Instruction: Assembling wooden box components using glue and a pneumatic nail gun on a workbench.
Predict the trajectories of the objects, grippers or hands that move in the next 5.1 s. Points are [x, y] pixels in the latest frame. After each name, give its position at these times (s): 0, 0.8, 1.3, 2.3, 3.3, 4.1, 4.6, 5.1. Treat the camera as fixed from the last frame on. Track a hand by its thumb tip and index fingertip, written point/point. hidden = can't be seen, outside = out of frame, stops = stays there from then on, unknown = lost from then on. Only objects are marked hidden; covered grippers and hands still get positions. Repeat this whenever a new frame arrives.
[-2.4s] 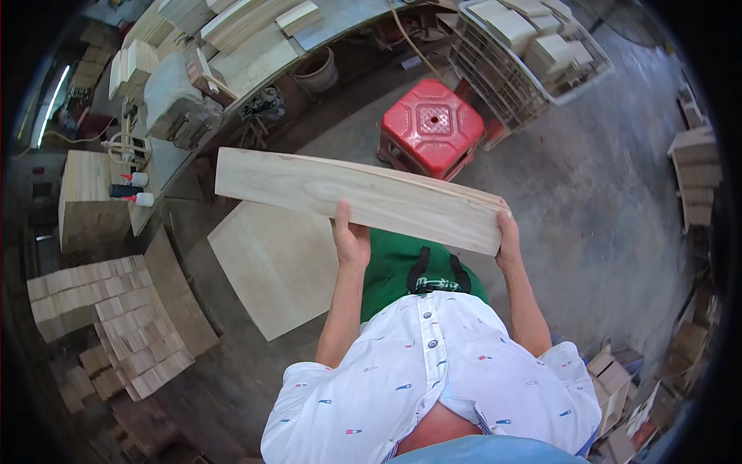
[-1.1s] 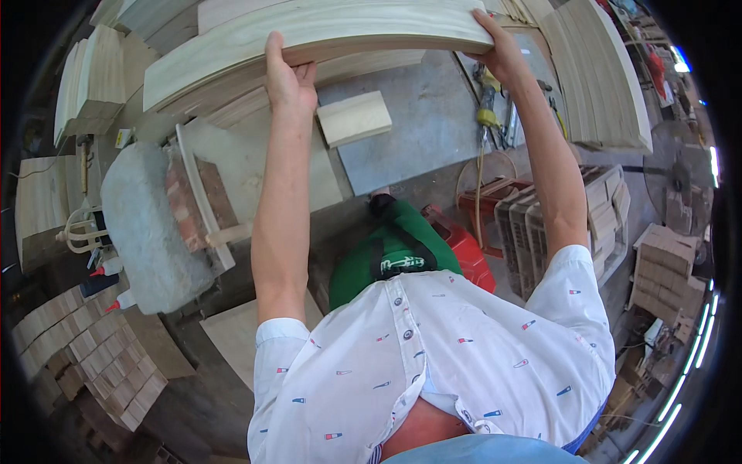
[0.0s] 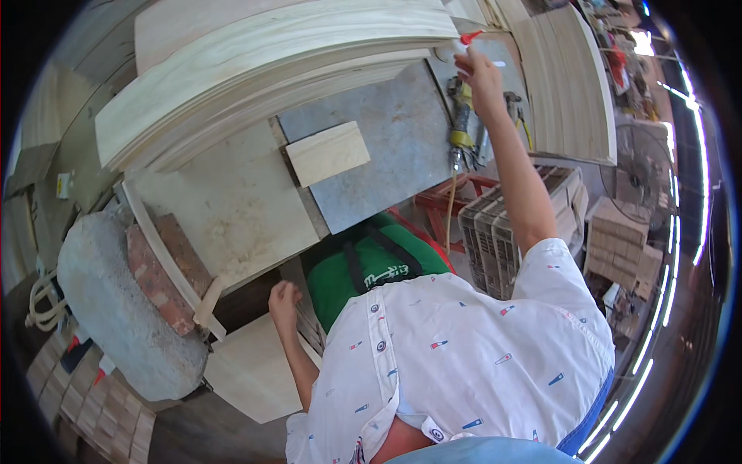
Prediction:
long pale wooden board: [272, 49] [272, 49] [272, 49] [272, 49] [272, 49] [272, 49] [262, 45] [381, 163]
small rectangular wooden panel: [328, 152] [328, 152] [328, 152] [328, 152] [309, 124] [320, 130] stops
stack of small wooden panels: [328, 155] [328, 155] [328, 155] [328, 155] [312, 132] [319, 131] stops
left hand: [289, 283]/[287, 281] [379, 291]/[375, 287] [365, 309]/[363, 305] [284, 273]/[273, 267] [348, 160]/[321, 143] [328, 273]/[324, 265] [321, 282]/[315, 273] [355, 238]/[356, 227]
right hand: [469, 46]/[460, 47] [406, 186]/[403, 186] [401, 176]/[406, 182] [378, 171]/[375, 165] [338, 115]/[339, 99] [313, 21]/outside [327, 30]/outside [385, 155]/[377, 138]

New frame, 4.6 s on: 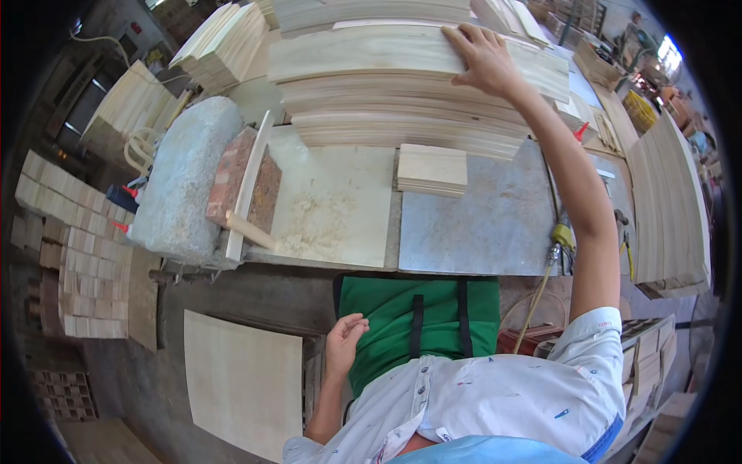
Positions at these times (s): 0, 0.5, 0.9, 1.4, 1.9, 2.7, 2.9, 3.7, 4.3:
long pale wooden board: [406, 53] [467, 177] [446, 222] [413, 225] [389, 189] [405, 203] [405, 206] [426, 200] [430, 190]
small rectangular wooden panel: [432, 165] [432, 165] [432, 165] [432, 165] [432, 165] [432, 165] [434, 164] [564, 192] [513, 213]
left hand: [361, 325]/[361, 316] [420, 265]/[426, 233] [421, 248]/[440, 200] [430, 255]/[441, 215] [398, 215]/[403, 172] [415, 230]/[426, 181] [406, 236]/[423, 190] [400, 229]/[418, 177] [393, 224]/[412, 167]
right hand: [458, 78]/[445, 27] [482, 199]/[474, 154] [473, 245]/[464, 200] [484, 261]/[471, 209] [474, 221]/[457, 170] [451, 230]/[439, 183] [448, 177]/[444, 131] [566, 183]/[594, 154] [513, 252]/[523, 199]

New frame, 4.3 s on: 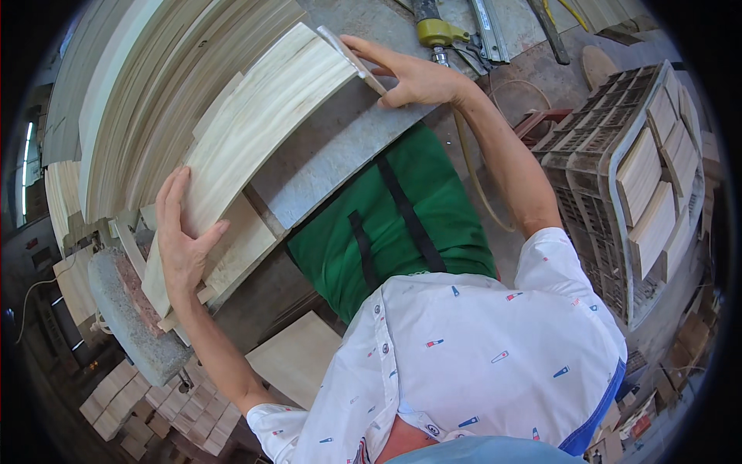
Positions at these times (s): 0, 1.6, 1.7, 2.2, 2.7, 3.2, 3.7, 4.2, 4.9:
long pale wooden board: [238, 145] [230, 138] [224, 138] [222, 135] [220, 133] [186, 141] [217, 143] [232, 144] [233, 145]
small rectangular wooden panel: [352, 60] [339, 60] [364, 55] [362, 53] [385, 52] [390, 62] [348, 66] [355, 78] [355, 81]
left hand: [225, 225]/[186, 169] [223, 222]/[182, 167] [219, 221]/[176, 166] [217, 222]/[173, 168] [212, 222]/[166, 169] [192, 220]/[146, 169] [215, 223]/[171, 168] [223, 224]/[183, 168] [224, 223]/[184, 168]
right hand: [386, 103]/[346, 38] [367, 104]/[324, 51] [380, 97]/[334, 52] [368, 103]/[348, 36] [391, 48]/[379, 35] [404, 41]/[355, 35] [336, 109]/[327, 27] [338, 101]/[318, 30] [339, 100]/[315, 34]

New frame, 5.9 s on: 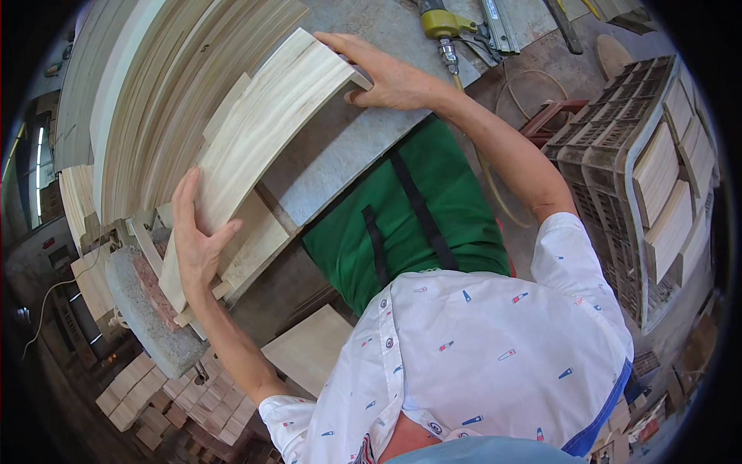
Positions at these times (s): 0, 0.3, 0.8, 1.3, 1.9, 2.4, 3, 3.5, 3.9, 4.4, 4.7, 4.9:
long pale wooden board: [243, 145] [244, 144] [235, 149] [229, 150] [225, 155] [229, 165] [224, 185] [221, 182] [219, 182] [221, 181] [221, 182] [214, 188]
small rectangular wooden panel: [359, 80] [358, 81] [356, 80] [356, 78] [357, 79] [367, 90] [369, 91] [370, 95] [368, 95] [369, 95] [370, 95] [365, 92]
yellow-green pneumatic nail gun: [435, 12] [435, 12] [435, 12] [435, 12] [435, 12] outside outside outside [412, 25] [411, 33] [406, 47] [498, 15]
left hand: [241, 225]/[196, 168] [301, 160]/[256, 78] [344, 88]/[345, 59] [346, 87]/[345, 61] [350, 93]/[347, 61] [354, 88]/[349, 61] [367, 73]/[363, 44] [367, 73]/[357, 38] [367, 75]/[355, 39] [366, 73]/[355, 38] [366, 76]/[357, 41] [347, 68]/[334, 28]
right hand: [347, 95]/[314, 34] [347, 98]/[314, 34] [344, 98]/[314, 42] [345, 98]/[314, 45] [346, 97]/[317, 43] outside outside [432, 32]/[459, 4] [381, 54]/[414, 26] [393, 63]/[425, 42] [401, 82]/[434, 66] [469, 49]/[491, 29]

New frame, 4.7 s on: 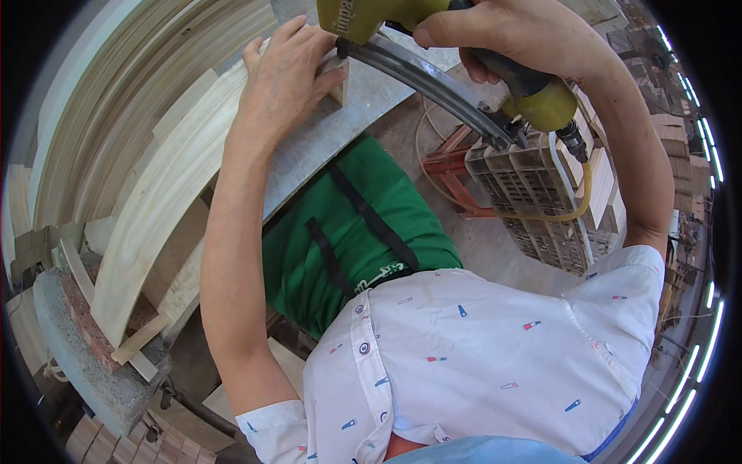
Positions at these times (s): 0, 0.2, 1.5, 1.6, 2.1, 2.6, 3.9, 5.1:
long pale wooden board: [176, 172] [173, 172] [204, 147] [203, 149] [213, 148] [217, 155] [225, 145] [226, 142]
small rectangular wooden panel: [339, 92] [340, 85] [337, 52] [334, 55] [335, 60] [340, 87] stops
yellow-green pneumatic nail gun: [435, 26] [489, 16] [425, 74] [424, 74] [422, 69] outside outside outside
left hand: [338, 74]/[336, 44] [329, 62]/[323, 27] [276, 47]/[276, 35] [273, 47]/[273, 36] [282, 47]/[279, 39] [294, 40]/[295, 30] stops
right hand: [436, 42]/[439, 45] [466, 36]/[469, 32] [418, 104]/[409, 98] [418, 105]/[410, 98] [413, 101]/[409, 102] outside outside outside

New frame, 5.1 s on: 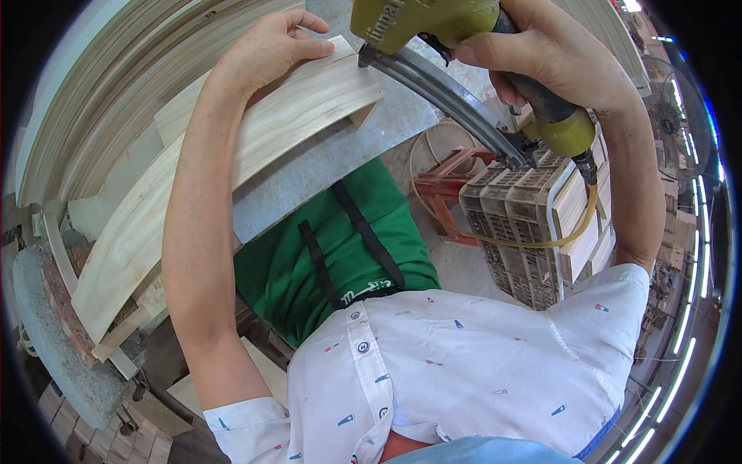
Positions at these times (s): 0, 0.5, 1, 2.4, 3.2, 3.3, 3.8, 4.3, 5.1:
long pale wooden board: [232, 145] [230, 143] [173, 203] [173, 203] [173, 203] [173, 203] [173, 203] [173, 203] [166, 212]
stack of small wooden panels: [179, 114] [179, 114] [179, 114] [188, 114] [191, 117] [187, 118] [159, 120] [185, 120] [182, 111]
yellow-green pneumatic nail gun: [464, 35] [473, 23] [432, 7] [420, 73] stops
left hand: [330, 48]/[324, 35] [332, 50]/[326, 36] [291, 181]/[273, 152] [243, 144]/[218, 124] [232, 166]/[225, 143] [233, 164]/[224, 141] [192, 143]/[192, 121] [216, 142]/[216, 128] [234, 189]/[227, 177]
right hand: [466, 57]/[463, 49] [470, 31]/[470, 36] [429, 19]/[436, 9] [213, 94]/[227, 77] [217, 106]/[227, 90] [218, 108]/[218, 89] [207, 101]/[170, 103] [223, 108]/[201, 106] [203, 100]/[195, 85]

